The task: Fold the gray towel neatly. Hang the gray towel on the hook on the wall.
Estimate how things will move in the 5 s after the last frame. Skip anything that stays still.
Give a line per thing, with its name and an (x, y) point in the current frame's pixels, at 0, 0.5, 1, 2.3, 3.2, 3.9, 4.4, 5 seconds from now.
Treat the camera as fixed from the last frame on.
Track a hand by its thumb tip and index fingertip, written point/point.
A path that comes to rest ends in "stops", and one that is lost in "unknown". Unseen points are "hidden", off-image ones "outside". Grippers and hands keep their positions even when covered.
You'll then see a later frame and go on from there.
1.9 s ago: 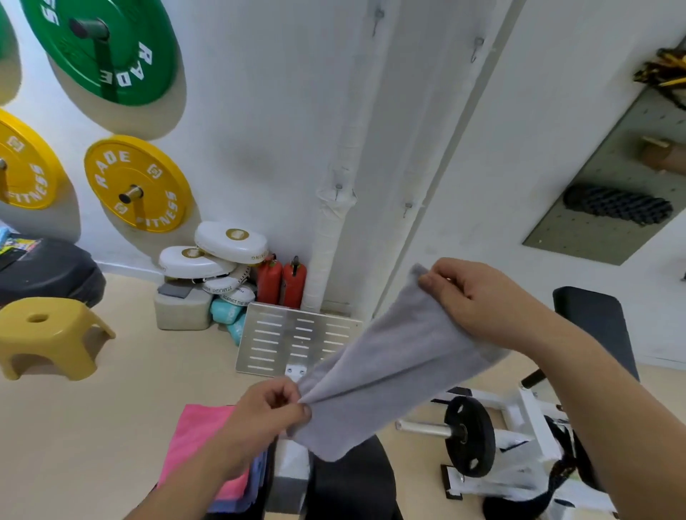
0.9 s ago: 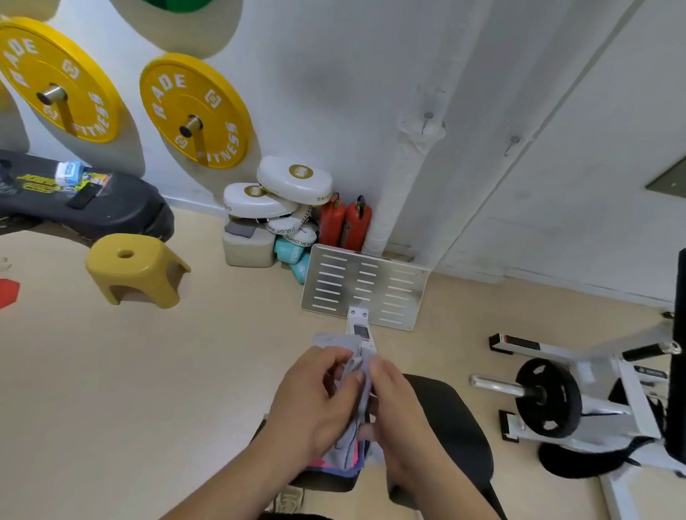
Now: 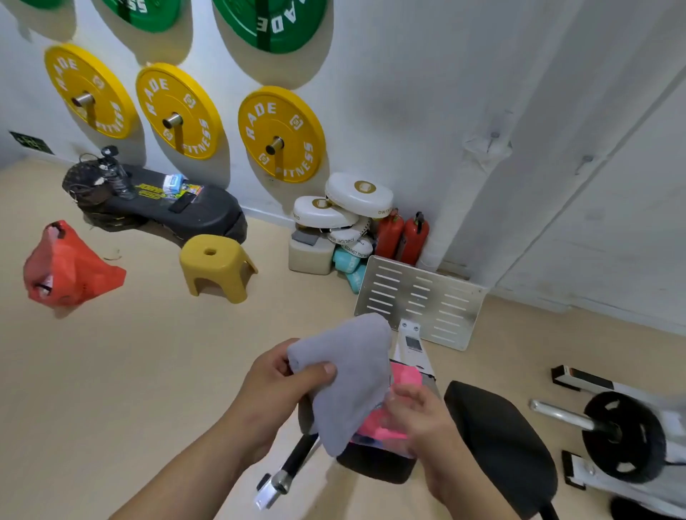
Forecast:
gray towel: (348, 375) (127, 285) (184, 135) outside outside outside outside outside
left hand: (330, 369)/(329, 358) (110, 262)/(124, 251) (186, 89)/(200, 94) outside outside outside outside outside
right hand: (380, 391)/(387, 386) (141, 276)/(162, 269) (201, 101)/(215, 121) outside outside outside outside outside

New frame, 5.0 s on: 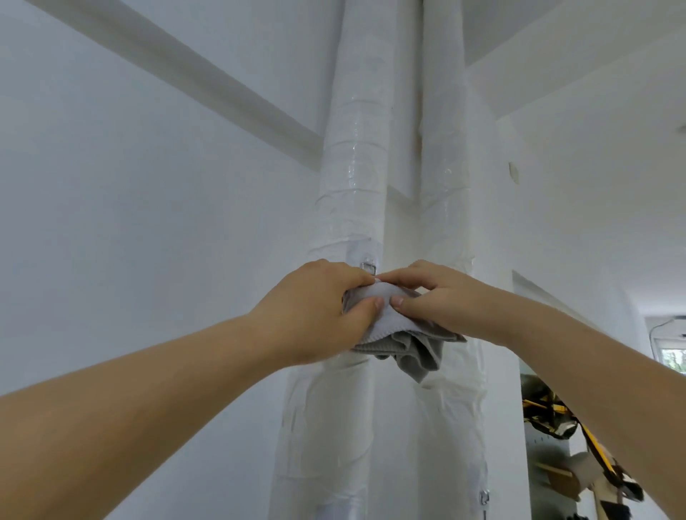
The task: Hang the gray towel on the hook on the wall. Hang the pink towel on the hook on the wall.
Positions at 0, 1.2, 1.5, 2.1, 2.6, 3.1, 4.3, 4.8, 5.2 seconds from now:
gray towel: (399, 327) hidden hidden hidden hidden hidden (392, 309) stops

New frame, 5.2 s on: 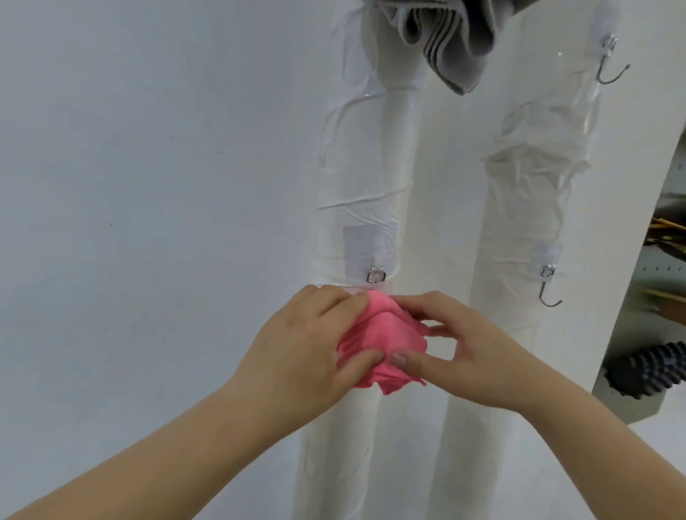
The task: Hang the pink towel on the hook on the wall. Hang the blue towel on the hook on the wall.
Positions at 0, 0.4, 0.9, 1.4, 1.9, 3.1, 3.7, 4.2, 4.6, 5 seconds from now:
blue towel: hidden hidden hidden hidden hidden hidden hidden hidden outside (655, 417)
left hand: (379, 354)/(369, 308) (370, 350)/(369, 305) (368, 347)/(372, 303) (373, 315)/(380, 292) outside unknown
right hand: (394, 357)/(385, 304) (390, 354)/(383, 309) (384, 351)/(379, 310) (397, 321)/(391, 293) outside unknown

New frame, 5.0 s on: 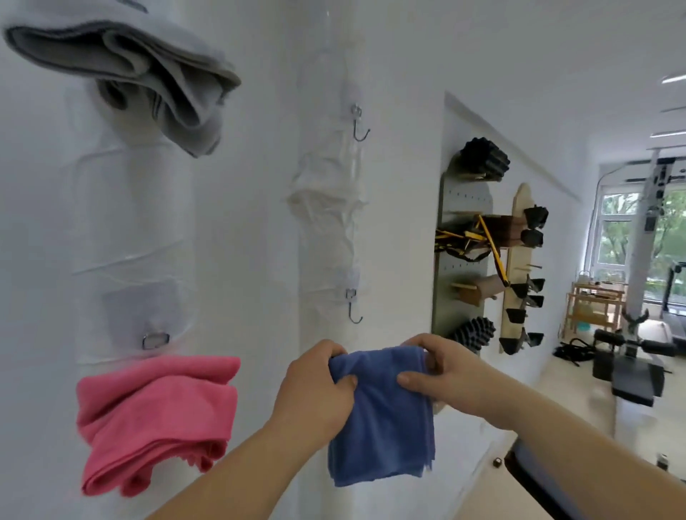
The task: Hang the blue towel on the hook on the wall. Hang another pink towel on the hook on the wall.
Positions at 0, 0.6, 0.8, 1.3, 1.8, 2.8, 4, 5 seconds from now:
blue towel: (383, 413) (370, 314) (377, 327) (379, 321) (376, 325) (388, 319) hidden hidden
left hand: (348, 372)/(352, 365) (349, 294)/(355, 290) (353, 316)/(355, 304) (368, 327)/(363, 303) (360, 335)/(355, 306) (368, 307)/(368, 294) unknown
right hand: (396, 377)/(398, 360) (386, 297)/(381, 292) (382, 318)/(378, 317) (371, 337)/(363, 308) (379, 333)/(367, 309) (395, 300)/(388, 283) unknown

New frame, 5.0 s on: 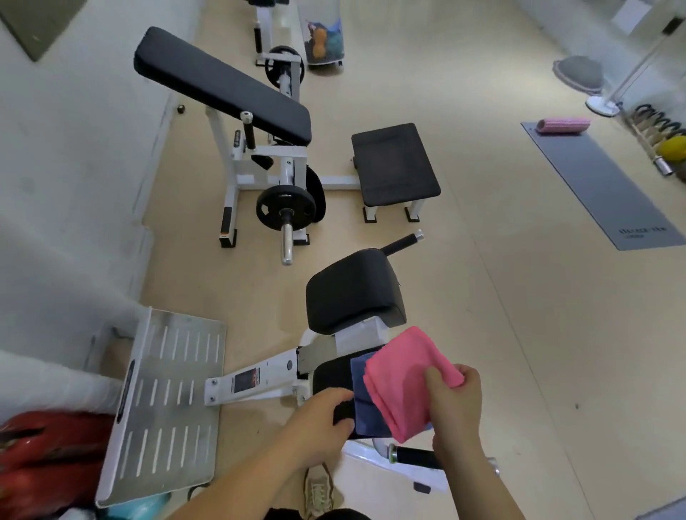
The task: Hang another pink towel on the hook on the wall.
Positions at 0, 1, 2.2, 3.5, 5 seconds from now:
pink towel: (409, 381) outside outside outside outside
left hand: (350, 417)/(355, 388) outside outside outside outside
right hand: (429, 372)/(439, 372) outside outside outside outside

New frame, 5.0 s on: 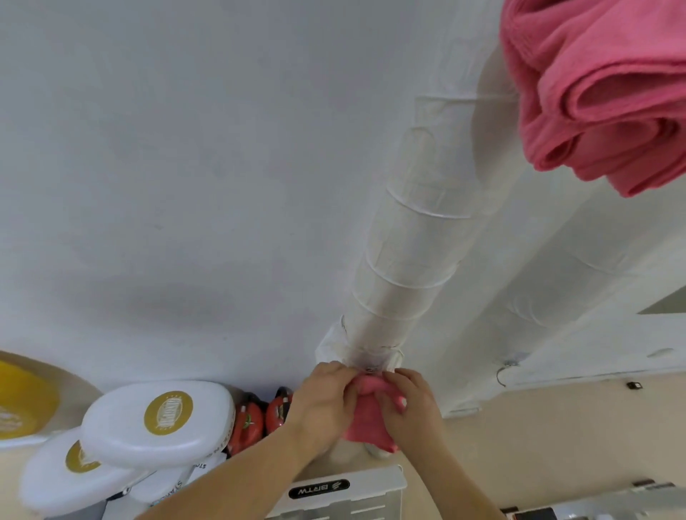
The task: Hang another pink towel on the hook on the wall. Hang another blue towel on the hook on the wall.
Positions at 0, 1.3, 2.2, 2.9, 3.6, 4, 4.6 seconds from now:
left hand: (356, 378)/(365, 374) (359, 401)/(365, 395) (361, 402)/(362, 391) (363, 401)/(359, 366) (356, 459)/(347, 462) outside unknown
right hand: (382, 396)/(381, 378) (383, 414)/(385, 389) (363, 421)/(371, 402) (384, 427)/(391, 385) (404, 442)/(415, 413) outside unknown

